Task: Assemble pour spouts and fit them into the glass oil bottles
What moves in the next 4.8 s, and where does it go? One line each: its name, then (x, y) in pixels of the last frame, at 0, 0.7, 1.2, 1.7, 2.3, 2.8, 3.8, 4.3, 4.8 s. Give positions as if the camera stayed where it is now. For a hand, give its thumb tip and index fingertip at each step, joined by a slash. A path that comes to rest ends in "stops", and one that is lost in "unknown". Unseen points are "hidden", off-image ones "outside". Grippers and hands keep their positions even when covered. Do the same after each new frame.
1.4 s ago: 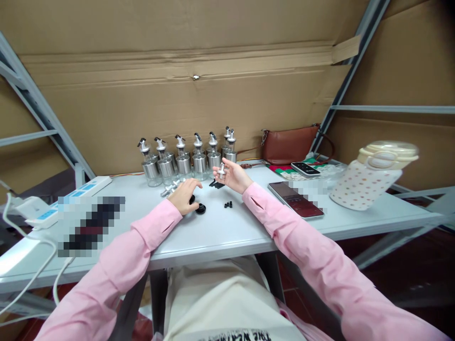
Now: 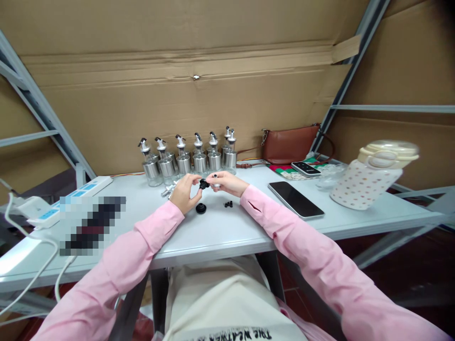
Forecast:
silver pour spout: (213, 177) (220, 173) (212, 178) (209, 182) (208, 186) (209, 186) (207, 192) stops
black round spout collar: (203, 184) (205, 187) (206, 188) (205, 188) (205, 190) (206, 193) stops
left hand: (199, 190)/(202, 179) (202, 191)/(204, 183) (202, 192)/(207, 183) (202, 192)/(205, 183) (201, 196)/(208, 181) (201, 199)/(210, 188) stops
right hand: (206, 181)/(207, 184) (217, 158)/(215, 169) (210, 168)/(210, 174) (207, 171)/(208, 178) (205, 175)/(206, 181) (204, 174)/(203, 184) (202, 178)/(202, 187) (203, 183)/(202, 186) (203, 183)/(201, 186)

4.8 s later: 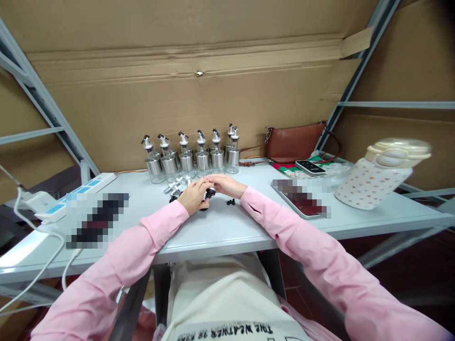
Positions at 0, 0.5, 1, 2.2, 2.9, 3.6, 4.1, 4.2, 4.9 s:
silver pour spout: (208, 190) (208, 190) (211, 181) (206, 184) (205, 189) (206, 192) (206, 194) (206, 194) (206, 191)
black round spout collar: (210, 193) (209, 193) (206, 184) (203, 182) (203, 185) stops
left hand: (204, 198)/(212, 188) (203, 197)/(212, 189) (199, 190)/(210, 178) (202, 187)/(199, 184) (202, 192)/(197, 193) (202, 193)/(196, 195) (203, 195)/(197, 197) (203, 195)/(196, 197) (204, 192)/(199, 191)
right hand: (206, 180)/(203, 184) (206, 180)/(203, 183) (207, 173)/(204, 178) (207, 188)/(205, 179) (208, 191)/(204, 182) (209, 193)/(208, 186) (207, 195)/(210, 188) (207, 195)/(210, 188) (209, 191)/(209, 182)

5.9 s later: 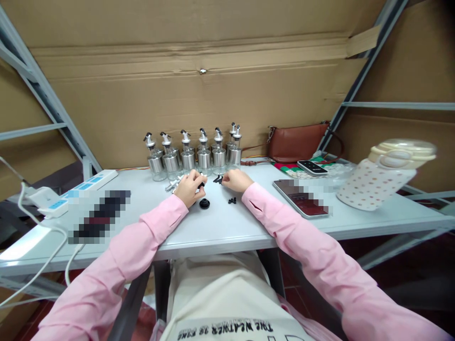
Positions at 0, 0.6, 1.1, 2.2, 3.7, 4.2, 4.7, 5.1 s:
small black spout lever: (224, 180) (225, 180) (232, 178) (212, 184) (207, 181) (207, 181) (203, 178) (204, 176)
right hand: (224, 183)/(223, 184) (227, 185)/(225, 185) (235, 177)/(231, 178) (217, 184)/(218, 189) (219, 180)/(229, 189) (234, 163)/(240, 168) (203, 173)/(203, 174) (203, 174)/(204, 172)

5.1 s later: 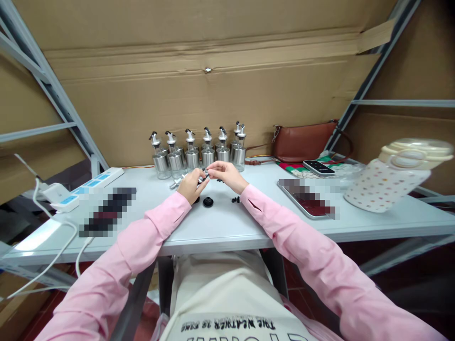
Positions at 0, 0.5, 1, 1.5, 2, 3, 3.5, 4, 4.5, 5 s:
left hand: (207, 180)/(204, 179) (208, 182)/(205, 170) (205, 182)/(208, 170) (204, 182)/(208, 173) (199, 179)/(204, 172) (197, 177)/(203, 173) (208, 180)/(203, 169) stops
right hand: (207, 173)/(208, 170) (208, 172)/(208, 171) (207, 175)/(207, 173) (206, 176)/(211, 168) (206, 180)/(205, 178) (204, 186)/(200, 179) (206, 176)/(206, 172) (208, 174)/(205, 171) (209, 169)/(207, 168) (209, 167)/(210, 166)

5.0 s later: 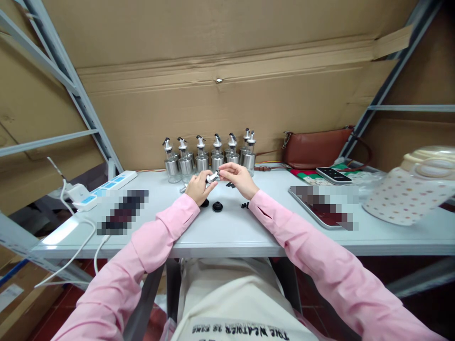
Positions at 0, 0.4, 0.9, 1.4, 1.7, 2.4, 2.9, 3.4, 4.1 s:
right hand: (220, 172)/(220, 171) (220, 171)/(219, 171) (221, 171)/(219, 171) (219, 172)/(218, 174) (219, 175)/(217, 175) (218, 179)/(216, 174) stops

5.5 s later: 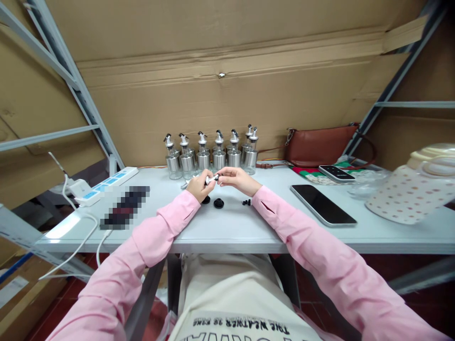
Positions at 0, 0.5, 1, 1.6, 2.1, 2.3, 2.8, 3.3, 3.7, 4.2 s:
silver pour spout: (210, 179) (213, 182) (212, 180) (215, 175) (244, 112) (240, 124) (242, 114) (244, 103) (267, 54) (240, 156)
black round spout collar: hidden hidden hidden hidden hidden hidden hidden (243, 104) (267, 56) (239, 157)
glass oil bottle with steel sleeve: hidden hidden hidden hidden hidden hidden hidden (237, 127) (238, 107) (226, 191)
left hand: (214, 183)/(212, 180) (214, 188)/(215, 182) (213, 187)/(214, 181) (214, 184)/(215, 172) (215, 184)/(216, 173) (215, 184)/(217, 176) (216, 185)/(219, 179) (214, 185)/(219, 179) (220, 207)/(221, 206) (212, 202)/(214, 205)
right hand: (218, 180)/(217, 177) (221, 183)/(223, 179) (220, 181)/(222, 178) (221, 170)/(222, 171) (237, 101)/(236, 110) (238, 125)/(237, 123) (236, 135)/(233, 135) (241, 110)/(241, 108) (249, 70)/(252, 69) (231, 165)/(233, 169)

